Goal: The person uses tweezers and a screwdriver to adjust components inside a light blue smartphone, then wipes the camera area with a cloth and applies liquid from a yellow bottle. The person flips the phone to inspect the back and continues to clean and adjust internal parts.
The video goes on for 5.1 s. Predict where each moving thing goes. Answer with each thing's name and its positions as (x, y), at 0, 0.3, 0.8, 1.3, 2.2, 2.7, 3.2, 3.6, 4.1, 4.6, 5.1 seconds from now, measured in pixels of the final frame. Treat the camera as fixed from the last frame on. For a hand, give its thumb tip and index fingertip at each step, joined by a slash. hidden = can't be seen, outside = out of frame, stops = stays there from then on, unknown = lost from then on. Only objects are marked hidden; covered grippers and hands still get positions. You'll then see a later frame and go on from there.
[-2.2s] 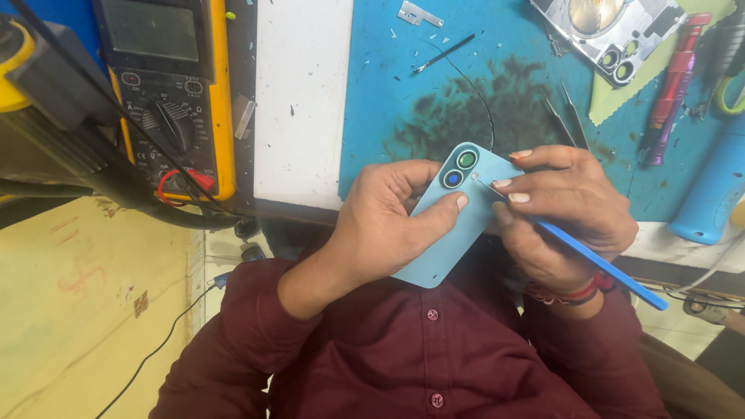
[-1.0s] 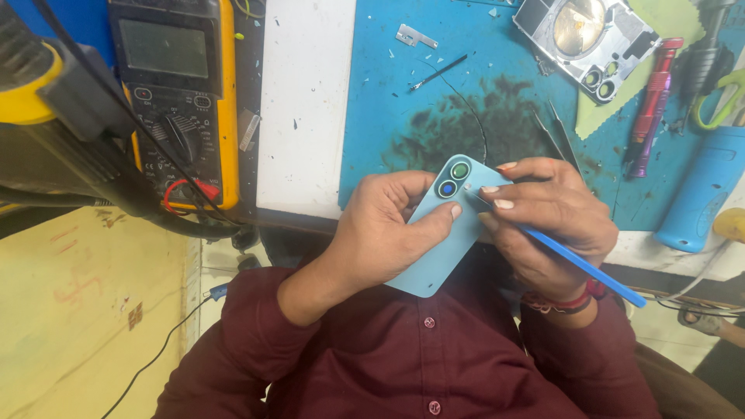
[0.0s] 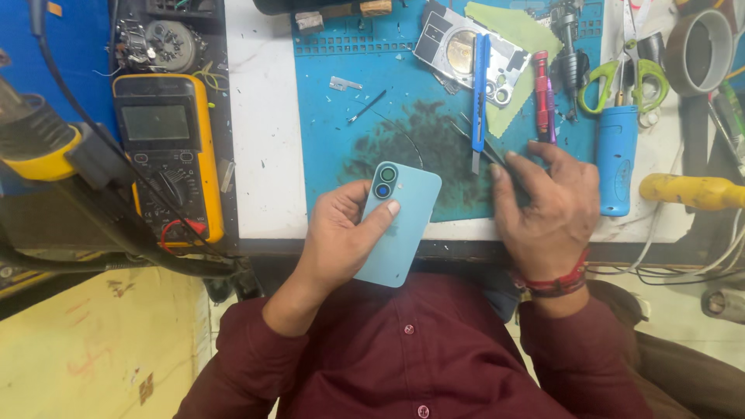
light blue phone back panel: (397, 226) (401, 212) (392, 179) (394, 180) (383, 179) stops
metal tweezers: (495, 157) (562, 159) (597, 216) (605, 206) (620, 185) (567, 175) (641, 178) (642, 250) (503, 304) (466, 289) (440, 275)
yellow squeeze bottle: (693, 191) (693, 191) (693, 191) (688, 189) (281, 195) (270, 193) stops
light green cloth: (520, 52) (520, 52) (520, 52) (520, 52) (520, 52) (520, 52) (551, 112) (521, 257) (412, 224) (414, 232) (437, 251)
left hand: (393, 204)/(403, 198) (398, 198)/(405, 188) (393, 179)/(394, 140) (404, 205)/(388, 141) (308, 199)/(279, 164) (300, 208)/(229, 173) (454, 272)/(445, 246) (557, 222)/(568, 211) (468, 286)/(477, 282) (444, 260)/(460, 255) (437, 254)/(457, 245)
right hand: (501, 166)/(514, 156) (568, 166)/(575, 161) (566, 223)/(568, 217) (683, 192)/(742, 193) (596, 171)/(548, 171) (528, 155)/(539, 138) (611, 165)/(610, 157) (632, 222)/(631, 216) (499, 275)/(477, 313) (479, 274)/(461, 293) (439, 273)/(443, 266)

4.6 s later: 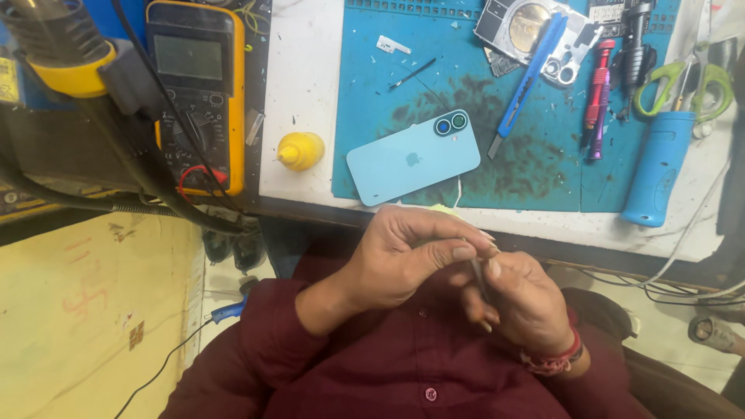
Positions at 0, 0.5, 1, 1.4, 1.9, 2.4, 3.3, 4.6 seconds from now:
metal tweezers: (481, 279) (457, 262) (465, 244) (580, 212) (587, 236) (596, 248) (596, 246) (535, 213)
yellow squeeze bottle: (300, 150) (300, 150) (300, 150) (300, 150) (460, 198) (485, 179) (308, 145) (297, 109)
light green cloth: (442, 212) (462, 236) (475, 226) (611, 209) (621, 228) (638, 239) (623, 234) (505, 206)
left hand: (463, 247)/(480, 244) (455, 240)/(475, 234) (449, 291)/(453, 253) (327, 180)/(254, 133) (445, 203)/(477, 170) (473, 192)/(512, 169) (333, 155)/(301, 119) (444, 198)/(409, 128)
right hand: (493, 267)/(470, 283) (451, 261)/(457, 253) (489, 253)/(467, 226) (562, 203)/(554, 196) (573, 235)/(555, 229) (577, 240)/(561, 234) (566, 230)/(558, 217) (476, 181)/(488, 167)

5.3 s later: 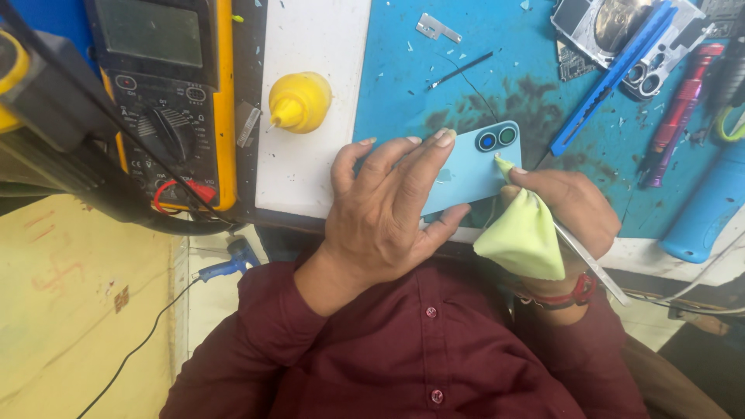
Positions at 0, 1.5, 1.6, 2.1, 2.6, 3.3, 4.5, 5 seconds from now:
metal tweezers: (563, 234) (569, 227) (572, 227) (602, 208) (611, 195) (611, 196) (610, 195) (687, 207)
light green cloth: (521, 233) (525, 228) (527, 229) (550, 218) (554, 211) (553, 212) (555, 213) (640, 206)
right hand: (498, 186)/(516, 176) (498, 183)/(515, 170) (502, 180)/(517, 171) (512, 175)/(524, 164) (517, 173)/(526, 160) (514, 171)/(525, 157) (513, 179)/(519, 164) (604, 157)/(605, 154)

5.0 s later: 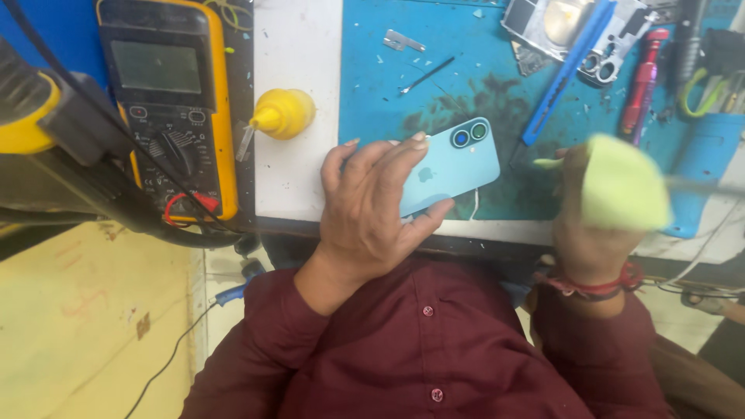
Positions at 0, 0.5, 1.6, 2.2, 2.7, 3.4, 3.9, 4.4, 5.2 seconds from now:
light blue phone back panel: (433, 170) (456, 197) (493, 234) (499, 234) (499, 230) (496, 232) (484, 230) (462, 232) (461, 236)
metal tweezers: (669, 184) (675, 231) (687, 296) (625, 297) (632, 306) (636, 300) (570, 254) (558, 243) (557, 233)
light green cloth: (620, 186) (597, 105) (559, 119) stops
left hand: (444, 201)/(417, 148) (464, 227)/(414, 193) (483, 231)/(492, 203) (493, 241)/(503, 217) (492, 239)/(501, 211) (487, 239)/(498, 211) (476, 224)/(490, 177) (446, 185)/(466, 206) (424, 177)/(451, 209)
right hand: (584, 145)/(585, 143) (615, 161)/(620, 129) (625, 235)/(671, 208) (555, 241)/(597, 237) (557, 241)/(598, 237) (587, 245)/(627, 230) (534, 223)/(534, 214) (490, 233)/(499, 222) (494, 232)/(497, 223)

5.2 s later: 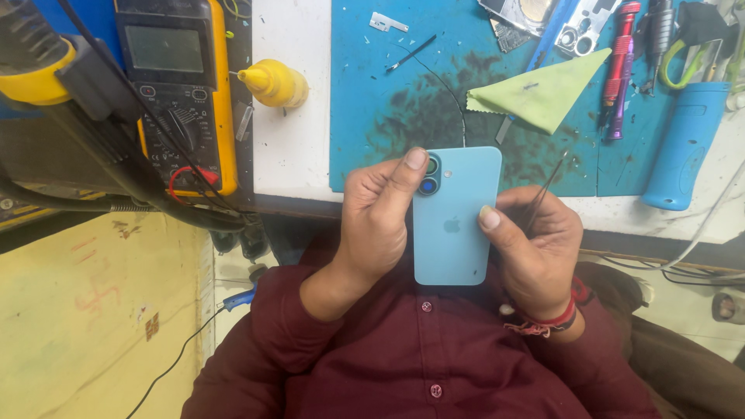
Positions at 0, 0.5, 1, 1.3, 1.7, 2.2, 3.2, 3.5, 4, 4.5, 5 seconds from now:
light blue phone back panel: (455, 216) (456, 211) (431, 200) (411, 176) (406, 161) (418, 153) (422, 159) stops
metal tweezers: (541, 198) (539, 200) (570, 86) stops
blue electric rotary tool: (686, 145) (686, 145) (686, 145) (696, 145) hidden hidden (519, 231) stops
green-handled scissors: (701, 62) (701, 62) (701, 62) (704, 66) (743, 154) hidden hidden hidden hidden hidden hidden
left hand: (415, 156)/(443, 188) (442, 187)/(456, 178) (428, 179)/(437, 167) (421, 153)/(426, 141) (419, 145)/(409, 77) (436, 190)/(407, 120) (439, 194)/(435, 139) (440, 193)/(436, 140) stops
right hand: (488, 215)/(492, 207) (488, 208)/(492, 200) (644, 147)/(689, 123) (666, 172)/(719, 147) (721, 231)/outside (671, 242)/(720, 224) (506, 236)/(538, 203) (510, 239)/(538, 206) (513, 240)/(539, 207) stops

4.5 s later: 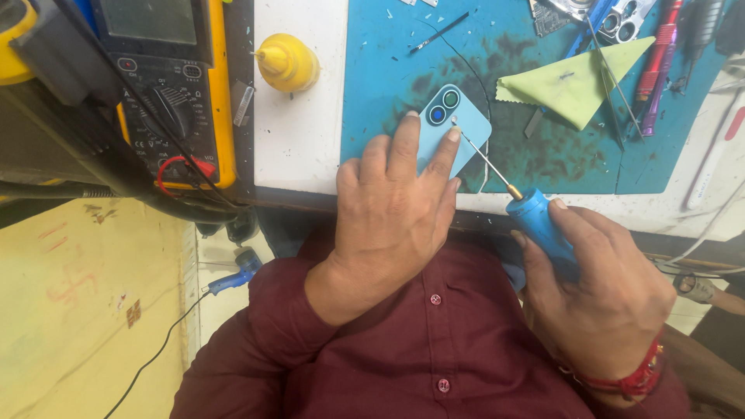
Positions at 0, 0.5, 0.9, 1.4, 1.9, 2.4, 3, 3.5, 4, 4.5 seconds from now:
light blue phone back panel: (435, 149) (435, 149) (435, 150) (437, 150) (439, 150) (440, 149) (435, 140) (433, 131) (419, 136) (419, 136)
light green cloth: (575, 83) (575, 83) (575, 83) (575, 83) (575, 83) (575, 83) (575, 83) (575, 83) (557, 77) (469, 256)
blue electric rotary tool: (551, 240) (552, 240) (553, 242) (555, 243) (558, 245) (559, 245) (643, 210) (725, 140) (727, 154) (727, 154)
left hand: (450, 187)/(454, 129) (452, 189)/(455, 128) (451, 189)/(455, 129) (452, 187)/(457, 130) (450, 186)/(458, 134) (446, 178)/(455, 132) (441, 183)/(443, 115) (434, 182)/(440, 104) (314, 132)/(172, 98) (485, 243)/(487, 220)
right hand: (527, 234)/(557, 203) (531, 238)/(557, 202) (532, 240)/(561, 205) (534, 242)/(563, 208) (538, 242)/(569, 208) (543, 243)/(570, 210) (615, 213)/(671, 190) (679, 148)/(732, 116) (562, 108)/(567, 94) (507, 232)/(490, 231)

